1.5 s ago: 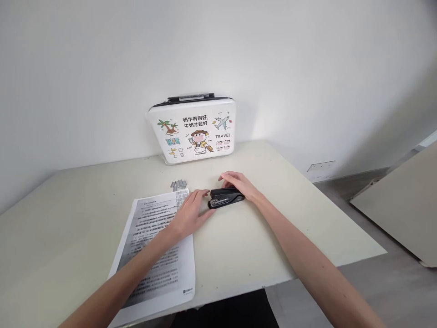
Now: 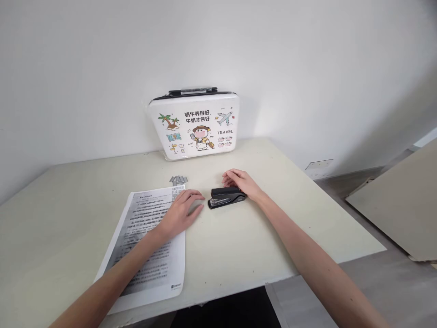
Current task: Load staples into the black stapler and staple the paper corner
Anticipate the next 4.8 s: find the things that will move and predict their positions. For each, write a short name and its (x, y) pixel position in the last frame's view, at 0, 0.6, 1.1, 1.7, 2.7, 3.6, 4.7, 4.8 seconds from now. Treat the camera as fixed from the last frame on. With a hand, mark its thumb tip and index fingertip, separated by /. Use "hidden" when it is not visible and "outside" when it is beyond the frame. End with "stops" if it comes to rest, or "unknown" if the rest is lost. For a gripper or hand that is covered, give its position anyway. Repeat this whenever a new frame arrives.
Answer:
left hand: (202, 205)/(206, 201) (217, 204)/(213, 199) (218, 200)/(211, 202) (203, 206)/(200, 205) (175, 185)/(169, 187) (167, 198)/(165, 207) (187, 194)/(190, 191) (188, 194)/(193, 193)
right hand: (225, 171)/(224, 178) (227, 171)/(226, 176) (224, 174)/(224, 179) (222, 178)/(221, 183) (221, 182)/(222, 187) stops

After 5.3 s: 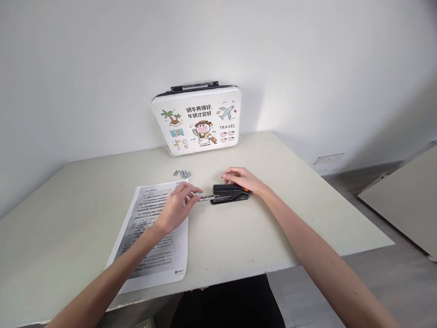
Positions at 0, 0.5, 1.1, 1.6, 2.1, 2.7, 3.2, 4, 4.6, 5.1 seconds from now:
printed paper sheets: (152, 232) (152, 232) (152, 232) (152, 232) (152, 232) (152, 232) (152, 232) (152, 232) (149, 237) (157, 241)
strip of staples: (200, 194) (201, 195) (201, 197) (204, 199) (205, 206) hidden hidden hidden hidden hidden
left hand: (201, 195)/(203, 194) (201, 197)/(203, 196) (201, 198)/(203, 198) (201, 202)/(201, 199) (201, 210)/(200, 206) (214, 211)/(210, 207) (220, 205)/(214, 204) (182, 193)/(180, 192) (161, 191)/(161, 187) (169, 194)/(166, 190)
right hand: (222, 176)/(223, 180) (222, 176)/(223, 180) (222, 176)/(223, 180) (222, 177)/(223, 180) (228, 162)/(226, 170) (228, 161)/(224, 171) (227, 162)/(223, 172) (225, 164)/(223, 172) (223, 167)/(222, 174) (223, 169)/(221, 175)

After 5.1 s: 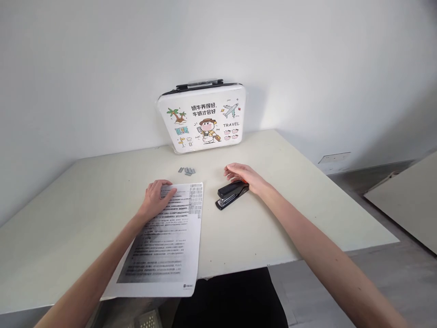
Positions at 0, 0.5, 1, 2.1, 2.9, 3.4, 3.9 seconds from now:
printed paper sheets: (163, 234) (167, 235) (171, 237) (193, 229) (196, 231) (197, 234) (198, 236)
left hand: (175, 189)/(172, 186) (181, 187)/(179, 185) (183, 187)/(181, 185) (187, 181)/(186, 182) (223, 214)/(223, 191) stops
right hand: (227, 165)/(225, 171) (227, 165)/(225, 172) (227, 166)/(225, 172) (226, 167)/(225, 173) (222, 173)/(224, 179) (220, 178)/(222, 182) (220, 178)/(226, 183)

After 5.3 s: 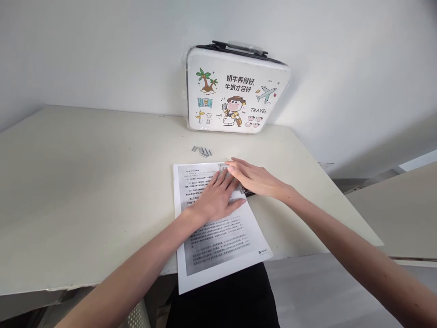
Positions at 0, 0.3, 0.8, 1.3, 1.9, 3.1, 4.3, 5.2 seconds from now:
black stapler: (250, 191) (250, 192) (250, 193) (250, 192) (261, 185) (258, 184) (257, 186) (263, 171)
right hand: (231, 167)/(225, 165) (231, 167)/(225, 167) (230, 169)/(224, 170) (229, 169)/(224, 170) (226, 172)/(225, 170) (225, 173)/(220, 165) (266, 163)/(255, 171) (264, 171)/(264, 169)

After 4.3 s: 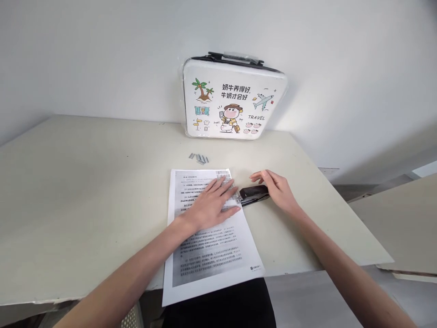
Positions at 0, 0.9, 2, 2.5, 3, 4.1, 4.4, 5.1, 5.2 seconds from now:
black stapler: (255, 194) (262, 178) (271, 171) (273, 171) (248, 193) (239, 205) stops
printed paper sheets: (207, 230) (205, 227) (263, 183) (289, 180) (286, 183) stops
left hand: (241, 209)/(238, 189) (240, 207)/(240, 187) (263, 204)/(257, 176) (266, 192)/(270, 184) (209, 164)/(207, 173) (203, 171)/(203, 176) (205, 171)/(205, 176) (207, 170)/(206, 175) (202, 165)/(203, 171)
right hand: (263, 171)/(252, 179) (261, 179)/(262, 177) (269, 173)/(269, 169) (272, 172)/(273, 166) (246, 196)/(248, 189) (256, 189)/(246, 192) stops

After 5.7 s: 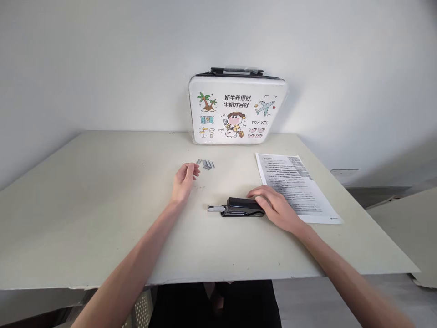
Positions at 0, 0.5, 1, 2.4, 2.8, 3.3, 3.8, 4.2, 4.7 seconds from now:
black stapler: (243, 208) (246, 199) (249, 194) (256, 187) (256, 187) (249, 181) (217, 159) (207, 161) (210, 159)
strip of staples: (216, 209) (220, 198) hidden (214, 188) (218, 190) (212, 190) (205, 191) (203, 188) (212, 183)
left hand: (195, 163)/(199, 170) (207, 167)/(217, 176) (213, 179)/(226, 180) (226, 189)/(229, 176) (230, 192)/(236, 183) (224, 186)/(226, 185) (214, 179)/(217, 180) (201, 171)/(210, 175) (206, 171)/(220, 175)
right hand: (256, 198)/(249, 200) (251, 204)/(249, 198) (259, 198)/(248, 200) (266, 193)/(257, 192) (264, 192)/(258, 191) (248, 185)/(255, 181) (215, 161)/(222, 160) (216, 172)/(217, 164) (219, 186)/(216, 185)

